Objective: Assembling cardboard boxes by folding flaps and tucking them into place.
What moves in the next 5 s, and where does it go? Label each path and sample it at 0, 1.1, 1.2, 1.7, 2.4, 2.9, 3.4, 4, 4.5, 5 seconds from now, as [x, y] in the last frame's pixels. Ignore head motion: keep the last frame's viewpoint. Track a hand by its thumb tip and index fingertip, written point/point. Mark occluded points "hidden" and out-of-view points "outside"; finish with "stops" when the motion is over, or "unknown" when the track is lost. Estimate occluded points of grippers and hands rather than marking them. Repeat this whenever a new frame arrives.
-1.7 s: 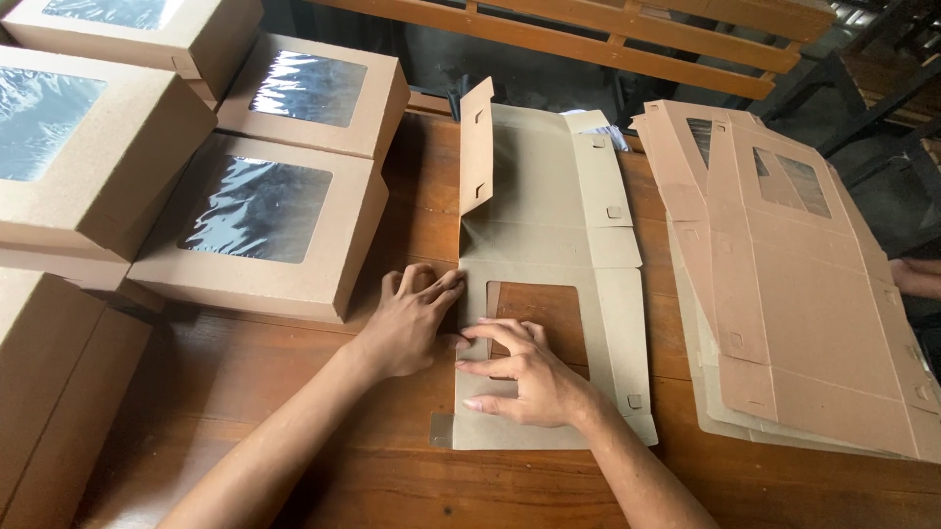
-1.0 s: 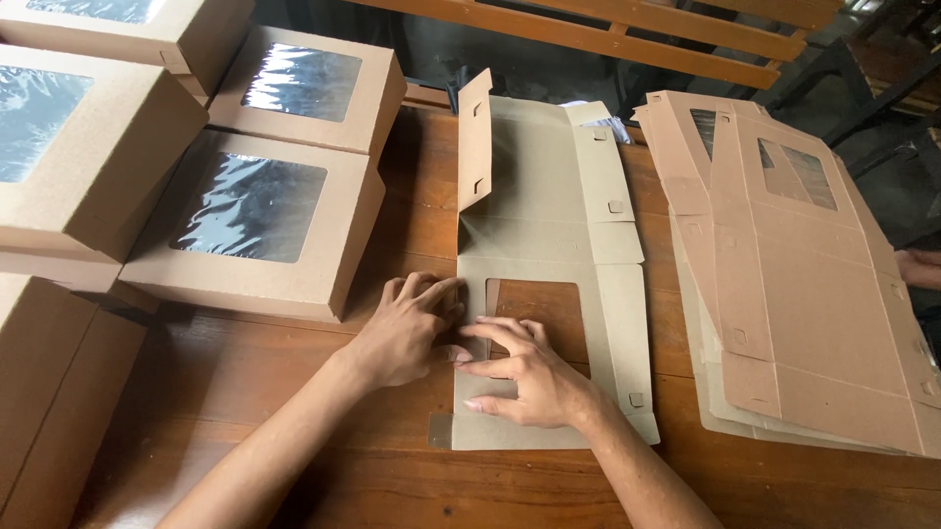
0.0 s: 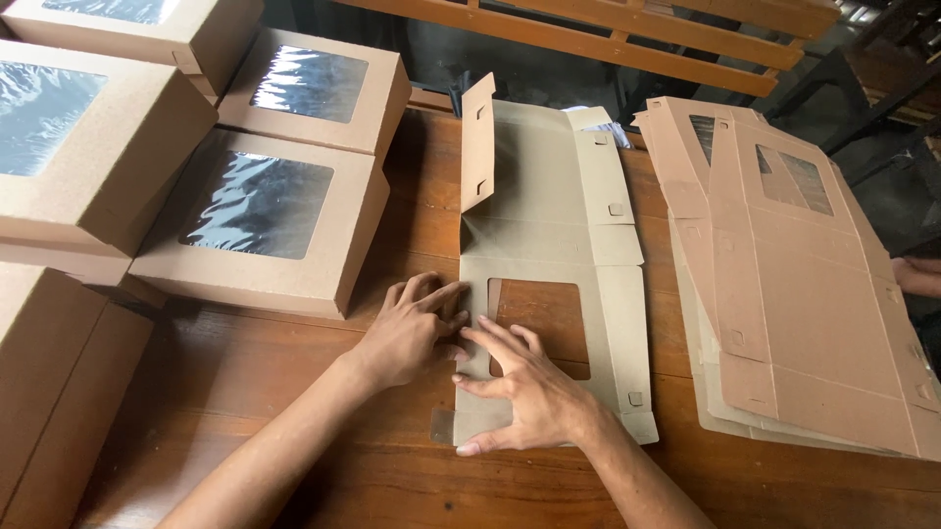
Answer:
left hand: [465, 353]/[468, 321] [468, 339]/[469, 300] [467, 339]/[469, 299] [468, 327]/[468, 300] [466, 299]/[464, 287] [475, 315]/[477, 309] [476, 316]/[472, 310] [478, 320]/[469, 308] [478, 327]/[468, 290] [477, 328]/[467, 293]
right hand: [466, 456]/[455, 387] [465, 439]/[458, 359] [463, 439]/[457, 361] [465, 433]/[463, 361] [448, 423]/[468, 343] [442, 413]/[465, 329] [443, 396]/[469, 331] [442, 388]/[467, 323] [440, 384]/[471, 330] [441, 384]/[474, 340]

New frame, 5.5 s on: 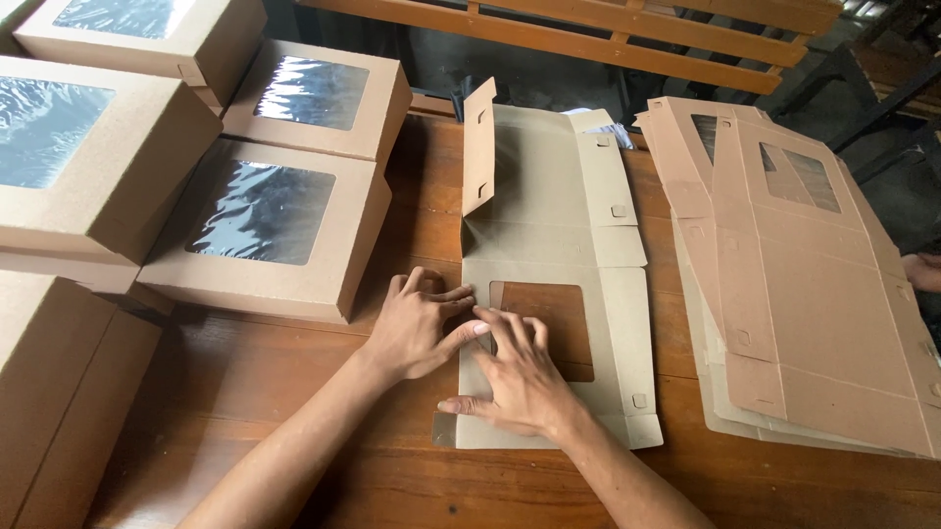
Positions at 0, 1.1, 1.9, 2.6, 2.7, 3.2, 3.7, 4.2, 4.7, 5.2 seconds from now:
unfolded cardboard box with clear window: [547, 264] [547, 265] [547, 266] [547, 266] [547, 266] [548, 266] [550, 266] [544, 265] [532, 273] [533, 246]
left hand: [486, 330]/[480, 297] [486, 326]/[477, 300] [487, 324]/[475, 298] [489, 327]/[476, 300] [488, 327]/[473, 298] [489, 328]/[474, 302] [490, 329]/[477, 302] [481, 324]/[471, 297] [443, 302]/[434, 303] [444, 297]/[443, 272]
right hand: [445, 409]/[477, 365] [436, 446]/[455, 346] [449, 468]/[469, 380] [454, 474]/[460, 392] [462, 473]/[460, 392] [466, 481]/[457, 404] [476, 480]/[455, 415] [483, 463]/[462, 410] [610, 307]/[650, 287] [632, 291]/[650, 254]

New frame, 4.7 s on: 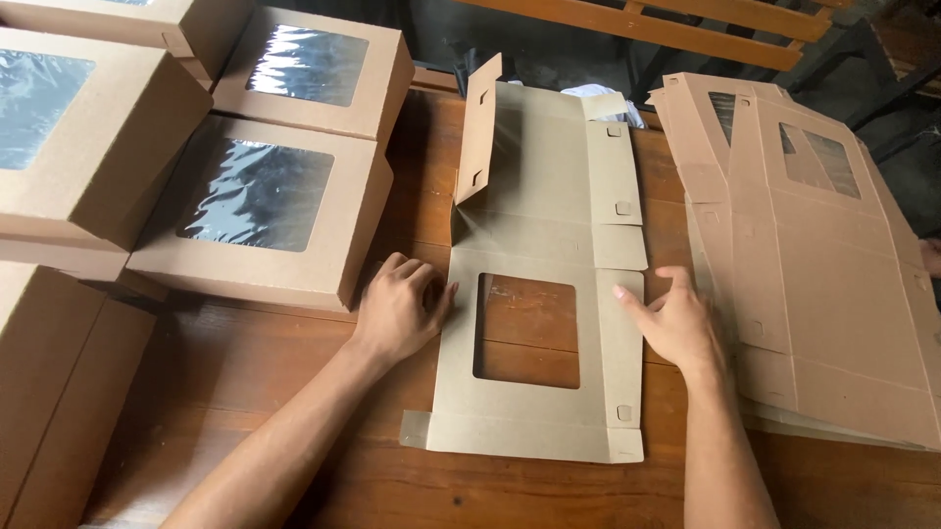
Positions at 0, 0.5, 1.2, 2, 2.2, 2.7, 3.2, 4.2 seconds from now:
unfolded cardboard box with clear window: [540, 260] [542, 232] [601, 182] [573, 233] [566, 232] [595, 213] [587, 240] [547, 241]
left hand: [448, 290]/[438, 291] [449, 285]/[448, 259] [379, 233]/[445, 246] [429, 256]/[405, 242] [402, 250]/[384, 230] [383, 281]/[340, 236] [436, 292]/[415, 271] [416, 313]/[376, 247]
right hand: [621, 295]/[661, 275] [644, 279]/[663, 241] [708, 275]/[730, 260] [733, 228]/[674, 235] [664, 259]/[669, 261] [694, 256]/[705, 242] [691, 253]/[722, 235] [612, 297]/[652, 233]

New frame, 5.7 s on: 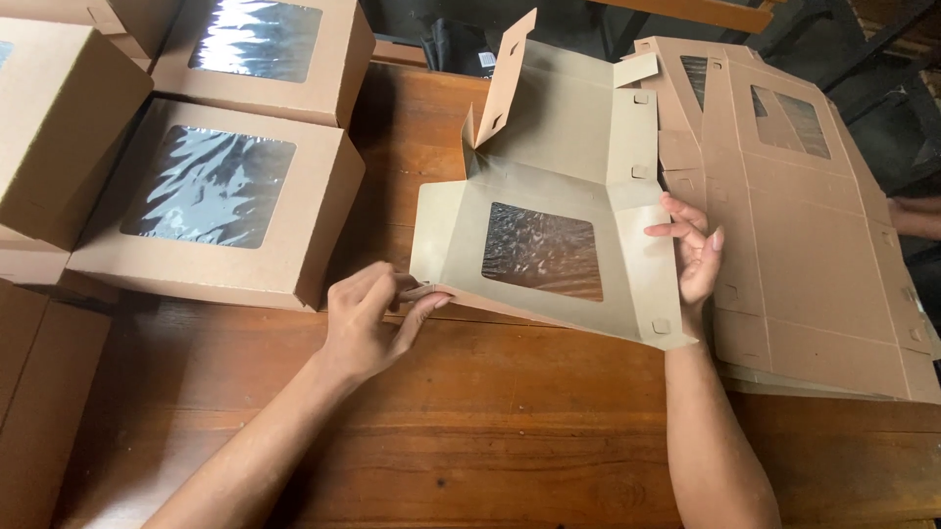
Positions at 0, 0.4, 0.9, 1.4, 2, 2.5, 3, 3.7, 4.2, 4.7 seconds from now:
unfolded cardboard box with clear window: [547, 188] [541, 189] [529, 183] [527, 174] stops
left hand: [445, 297]/[415, 294] [448, 300]/[429, 288] [426, 276]/[412, 256] [431, 282]/[420, 271] [442, 289]/[433, 271] [439, 283]/[443, 273] [471, 308]/[470, 295] [480, 304]/[476, 287] [483, 297]/[473, 291] [483, 294]/[487, 291]
right hand: [723, 237]/[649, 237] [610, 242]/[615, 237] [566, 360]/[564, 324] [583, 313]/[596, 302] [586, 323]/[583, 316] [578, 322]/[587, 289] [550, 334]/[547, 301] [491, 322]/[505, 291] [493, 321]/[502, 289] [510, 298]/[505, 287]

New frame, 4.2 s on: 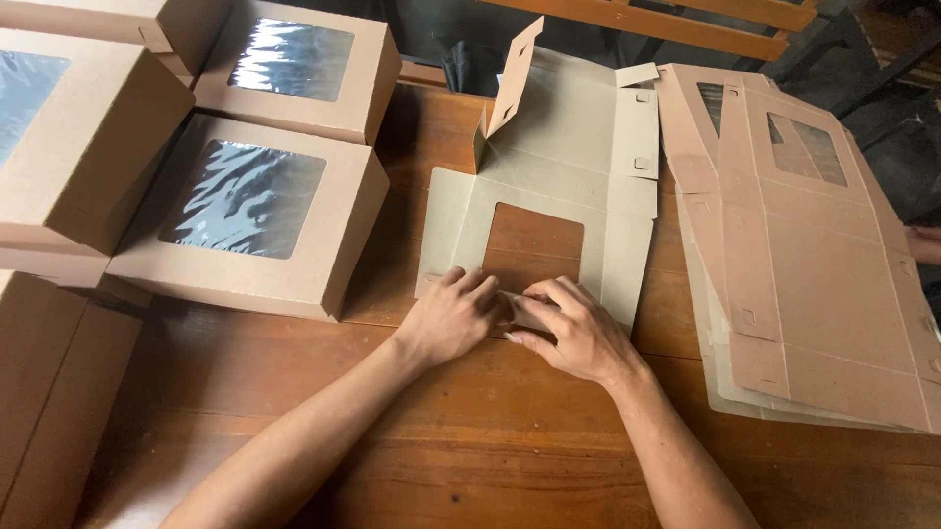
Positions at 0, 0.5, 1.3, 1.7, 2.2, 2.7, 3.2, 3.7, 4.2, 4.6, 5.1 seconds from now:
left hand: [501, 313]/[491, 307] [503, 310]/[506, 307] [491, 298]/[490, 296] [484, 288]/[484, 283] [474, 281]/[477, 269] [454, 267]/[466, 252] [464, 265]/[471, 259] [483, 282]/[488, 278] [493, 290]/[492, 288] [497, 301]/[495, 299] [502, 310]/[497, 311]
right hand: [510, 336]/[520, 305] [527, 315]/[523, 303] [537, 312]/[530, 297] [559, 308]/[552, 289] [585, 303]/[580, 284] [599, 295]/[598, 275] [599, 297]/[595, 279] [574, 306]/[569, 287] [558, 312]/[553, 294] [546, 318]/[540, 296] [530, 322]/[529, 299]

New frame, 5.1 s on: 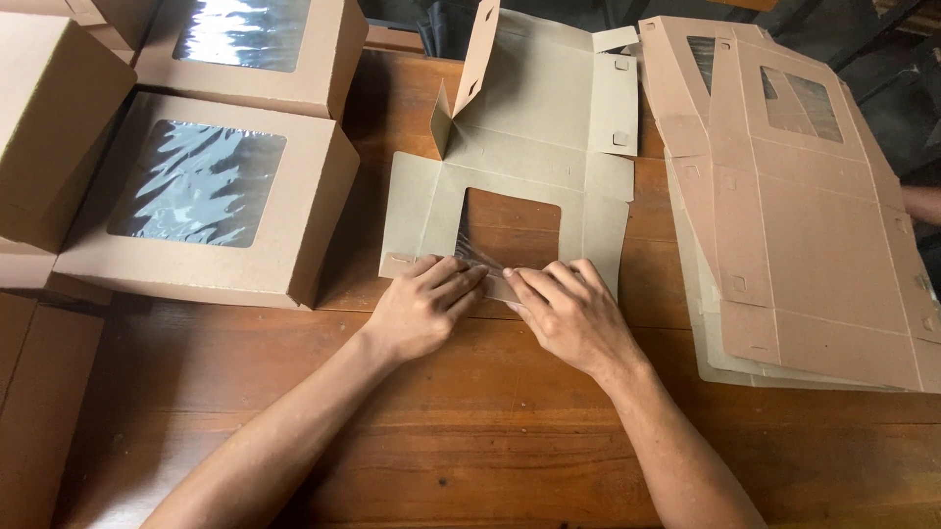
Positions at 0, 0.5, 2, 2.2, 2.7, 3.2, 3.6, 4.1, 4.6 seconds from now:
unfolded cardboard box with clear window: [518, 175] [516, 177] [502, 165] [501, 163] [512, 163] [524, 168] [536, 165] [531, 161] [525, 156]
left hand: [482, 291]/[477, 291] [491, 303]/[483, 308] [458, 272]/[451, 279] [451, 267]/[449, 273] [441, 256]/[440, 255] [439, 243]/[438, 238] [422, 237]/[430, 235] [443, 267]/[449, 230] [438, 256]/[445, 231]
right hand: [513, 301]/[511, 277] [513, 299]/[508, 276] [541, 292]/[540, 271] [549, 291]/[546, 271] [580, 276]/[577, 258] [622, 256]/[617, 234] [646, 250]/[644, 224] [620, 275]/[617, 244] [602, 295]/[606, 282]

